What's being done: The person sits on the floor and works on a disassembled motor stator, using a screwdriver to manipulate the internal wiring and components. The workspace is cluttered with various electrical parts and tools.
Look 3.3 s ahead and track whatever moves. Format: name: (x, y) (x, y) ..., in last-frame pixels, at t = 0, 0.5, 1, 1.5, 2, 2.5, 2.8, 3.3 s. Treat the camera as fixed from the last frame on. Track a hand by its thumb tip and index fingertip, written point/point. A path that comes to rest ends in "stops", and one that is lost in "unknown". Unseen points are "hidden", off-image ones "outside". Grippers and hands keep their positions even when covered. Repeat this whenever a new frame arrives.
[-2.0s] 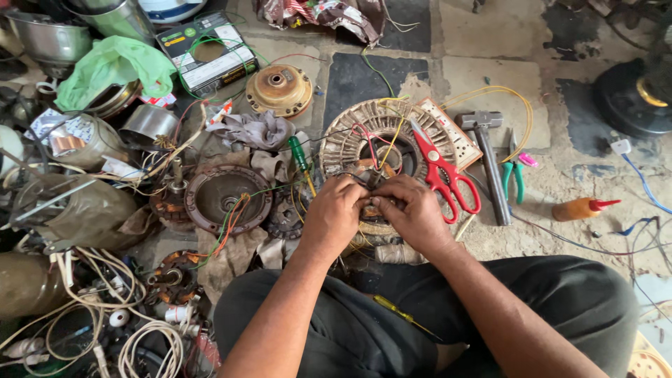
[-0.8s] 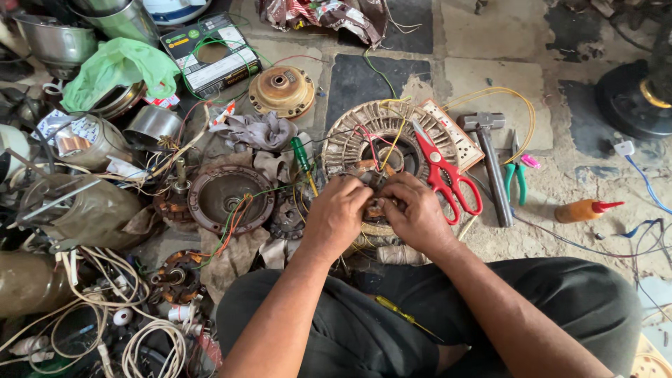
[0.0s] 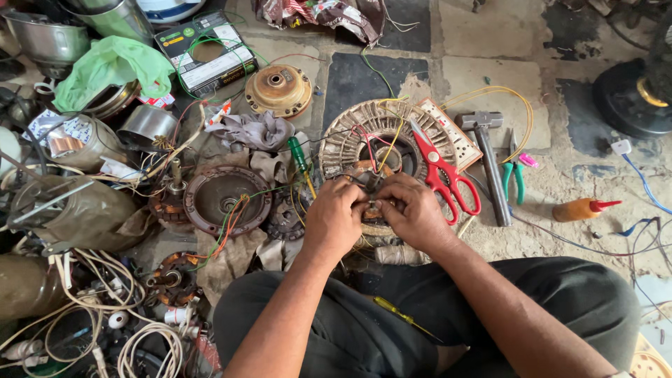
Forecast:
left hand: (364, 206)/(361, 200) (365, 207)/(365, 199) (358, 203)/(362, 198) (348, 203)/(354, 195) (331, 201)/(336, 196) (334, 188)/(345, 172) (346, 193)/(347, 178) (343, 193)/(354, 180)
right hand: (381, 205)/(380, 198) (379, 205)/(380, 199) (378, 205)/(379, 198) (388, 199)/(381, 185) (398, 166)/(400, 159) (378, 159)/(388, 153) (370, 158)/(380, 152) (376, 148)/(384, 149)

